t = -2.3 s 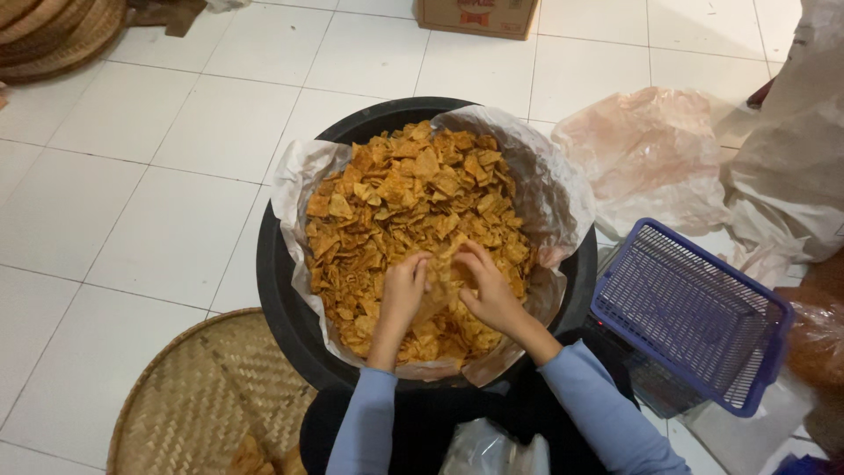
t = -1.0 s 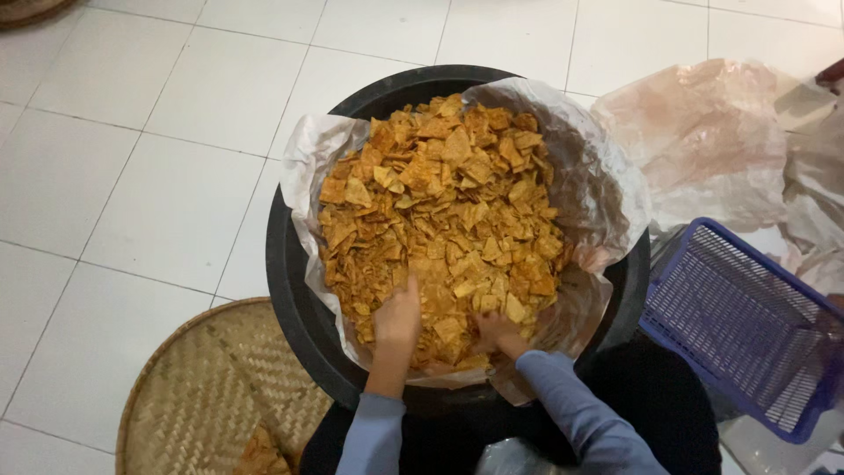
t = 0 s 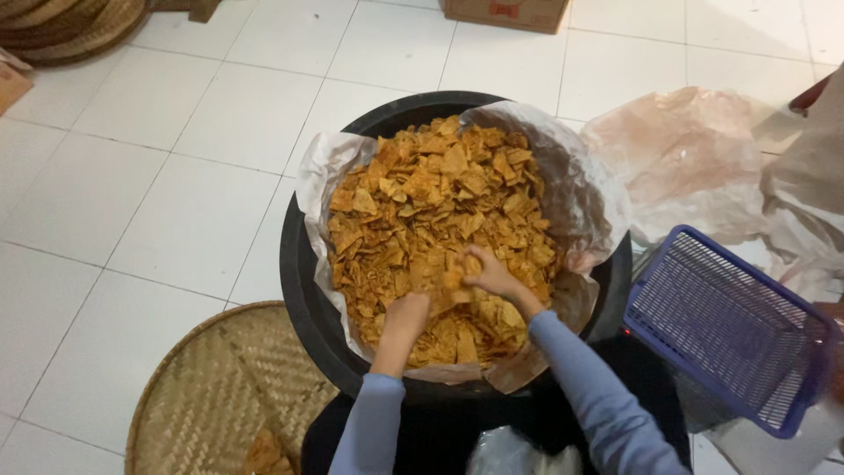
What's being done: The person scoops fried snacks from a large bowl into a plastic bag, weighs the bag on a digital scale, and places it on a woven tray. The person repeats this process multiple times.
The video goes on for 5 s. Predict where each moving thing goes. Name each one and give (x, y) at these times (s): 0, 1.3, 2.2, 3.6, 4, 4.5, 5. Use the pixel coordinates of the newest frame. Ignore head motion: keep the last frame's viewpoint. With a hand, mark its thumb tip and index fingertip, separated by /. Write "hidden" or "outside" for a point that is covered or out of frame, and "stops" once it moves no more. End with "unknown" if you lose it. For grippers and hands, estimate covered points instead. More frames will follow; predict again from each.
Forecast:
left hand: (418, 311)/(416, 314) (422, 294)/(420, 298) (429, 311)/(424, 306) (421, 301)/(424, 297) (414, 294)/(410, 301) (415, 293)/(417, 292) (420, 309)/(416, 313)
right hand: (464, 280)/(461, 262) (520, 229)/(537, 214) (503, 262)/(521, 249) (499, 254)/(504, 249) (484, 305)/(485, 290) (477, 334)/(476, 321) (482, 291)/(481, 280)

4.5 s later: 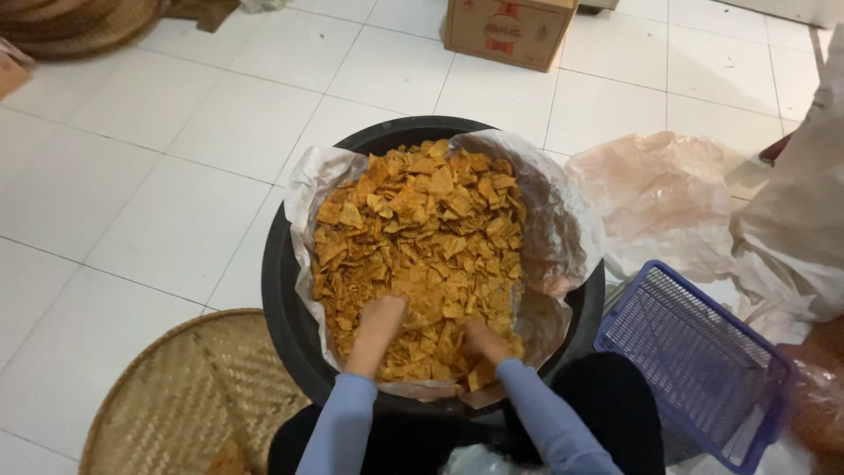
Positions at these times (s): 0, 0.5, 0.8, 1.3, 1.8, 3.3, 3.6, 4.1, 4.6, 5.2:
clear plastic bag of chips: (419, 298) (425, 312) (421, 311) (408, 311) (410, 307) (439, 307) (431, 311) (426, 313) (434, 306) (433, 299)
left hand: (397, 309)/(399, 308) (401, 325)/(397, 328) (403, 326)/(402, 321) (388, 317)/(391, 317) (389, 314)/(390, 312) (427, 322)/(430, 317) (408, 316)/(414, 313) (409, 314)/(412, 314) (414, 312)/(411, 310) (411, 313)/(417, 306)
right hand: (457, 353)/(457, 340) (460, 309)/(460, 299) (438, 313)/(420, 280) (454, 343)/(450, 323) (452, 380)/(433, 350) (443, 297)/(442, 276) (446, 308)/(439, 285) (437, 311)/(434, 298) (464, 301)/(465, 297) (470, 360)/(474, 348)

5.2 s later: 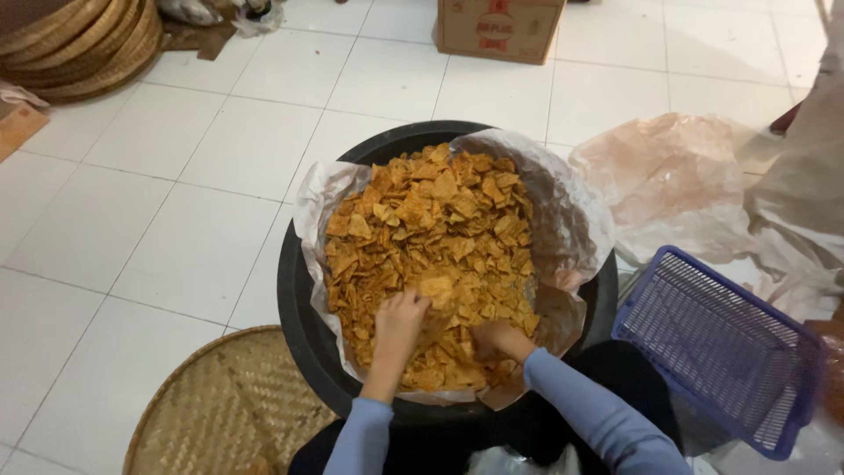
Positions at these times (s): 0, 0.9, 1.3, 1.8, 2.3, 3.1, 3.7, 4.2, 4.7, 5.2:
clear plastic bag of chips: (438, 301) (446, 318) (443, 318) (440, 294) (446, 310) (453, 326) (453, 325) (446, 319) (491, 293) (699, 307)
left hand: (417, 316)/(423, 309) (434, 341)/(437, 336) (423, 329)/(418, 325) (423, 317)/(428, 310) (418, 332)/(423, 327) (441, 346)/(438, 344) (443, 347)/(438, 347) (418, 332)/(415, 332) (443, 314)/(444, 297) (453, 322)/(456, 308)
right hand: (481, 360)/(484, 348) (463, 323)/(460, 307) (452, 314)/(468, 310) (484, 274)/(497, 277) (476, 306)/(489, 309) (461, 323)/(456, 308) (468, 313)/(474, 304) (466, 312)/(474, 315) (528, 279)/(521, 281) (747, 359)/(753, 343)

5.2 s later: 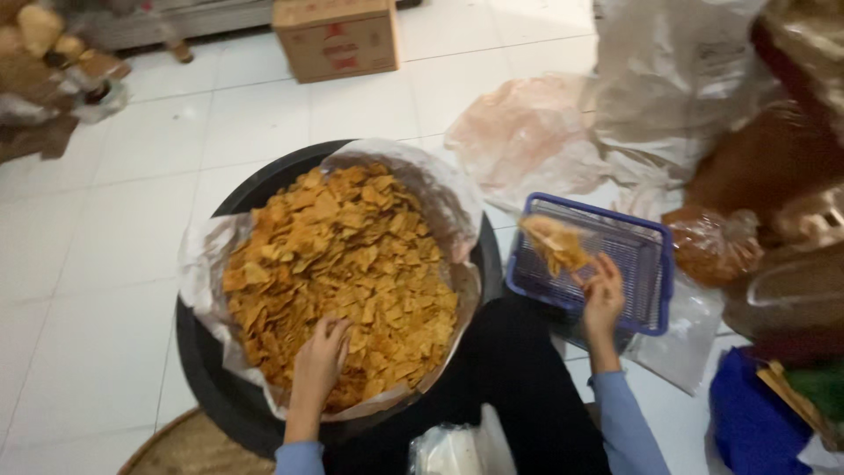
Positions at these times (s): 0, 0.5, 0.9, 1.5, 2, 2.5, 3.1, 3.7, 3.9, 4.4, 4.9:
clear plastic bag of chips: (555, 245) (561, 294) (567, 295) (567, 294) stops
left hand: (347, 338)/(346, 324) (356, 354)/(353, 342) (360, 366)/(360, 350) (351, 371)/(351, 363) (358, 366)/(358, 358) (351, 369)/(348, 363) (354, 385)/(349, 380) (359, 379)/(354, 370) (359, 380)/(356, 374) (363, 376)/(360, 372) (362, 377)/(360, 368)
right hand: (596, 275)/(595, 260) (586, 303)/(581, 301) (600, 299)/(603, 298) (385, 328)/(381, 315) (401, 350)/(404, 352) (383, 314)/(386, 302) (591, 324)/(594, 310) (532, 303)/(533, 285) (431, 313)/(426, 299) (516, 283)/(520, 274) (585, 279)/(586, 278)

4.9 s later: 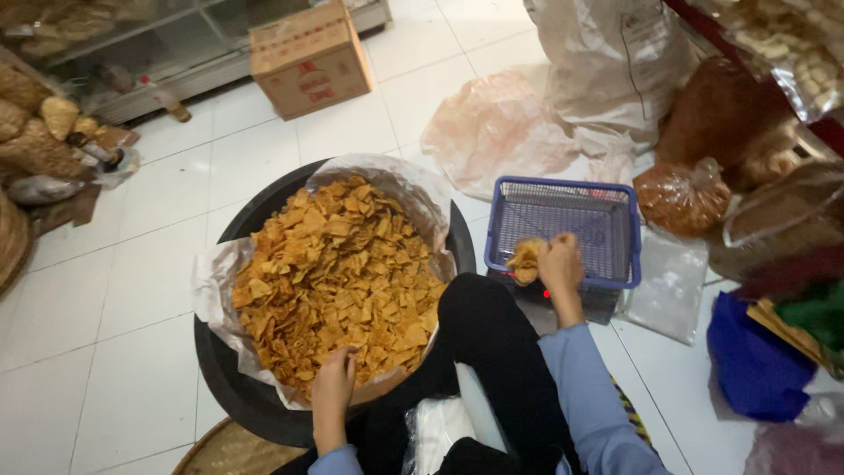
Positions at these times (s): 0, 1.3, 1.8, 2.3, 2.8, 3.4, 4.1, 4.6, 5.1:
clear plastic bag of chips: (527, 260) (383, 333) (288, 364) outside outside outside stops
left hand: (353, 355)/(352, 348) (374, 339)/(370, 334) (266, 377)/(266, 371) outside outside outside (451, 395)/(443, 368) (435, 403)/(441, 374) (425, 399)/(433, 369)
right hand: (545, 243)/(549, 242) (391, 307)/(393, 308) (390, 299)/(392, 279) (387, 302)/(379, 285) (395, 310)/(389, 295) (392, 315)/(386, 301) (394, 317)/(388, 302) stops

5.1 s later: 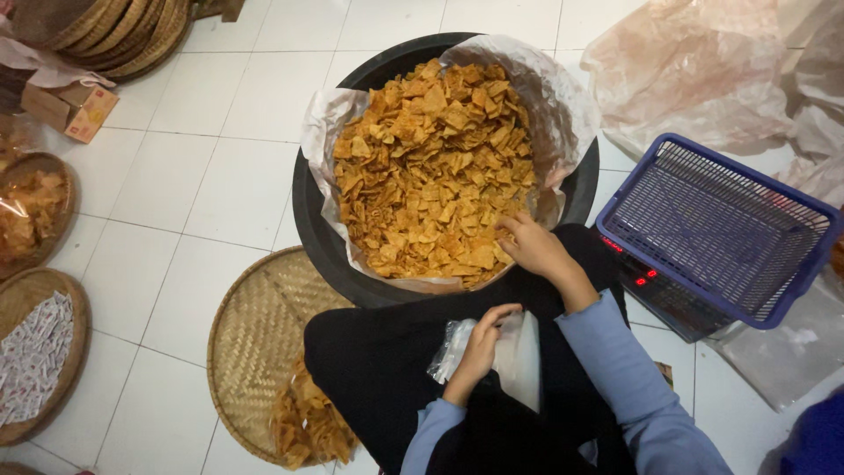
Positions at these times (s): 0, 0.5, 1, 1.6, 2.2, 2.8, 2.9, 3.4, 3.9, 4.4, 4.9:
empty clear plastic bag: hidden (519, 355) (518, 355) (509, 356) (435, 240) (483, 272) (482, 273) (482, 273) (479, 277) (468, 273) (464, 275)
left hand: (495, 332)/(515, 309) (519, 331)/(513, 314) (518, 329)/(520, 315) (512, 335)/(517, 336) (439, 244)/(443, 240) (463, 266)/(462, 253) (465, 267)/(463, 254) (466, 268)/(465, 254) (463, 264)/(466, 257) (468, 265)/(466, 244) (456, 265)/(460, 258)
right hand: (501, 243)/(500, 226) (501, 245)/(499, 229) (501, 245)/(499, 228) (501, 246)/(498, 229) (480, 242)/(482, 243) (462, 254)/(473, 255) (461, 255)/(473, 256) (460, 258)/(474, 257) (463, 256)/(473, 257) (470, 245)/(468, 235) (468, 250)/(469, 241)

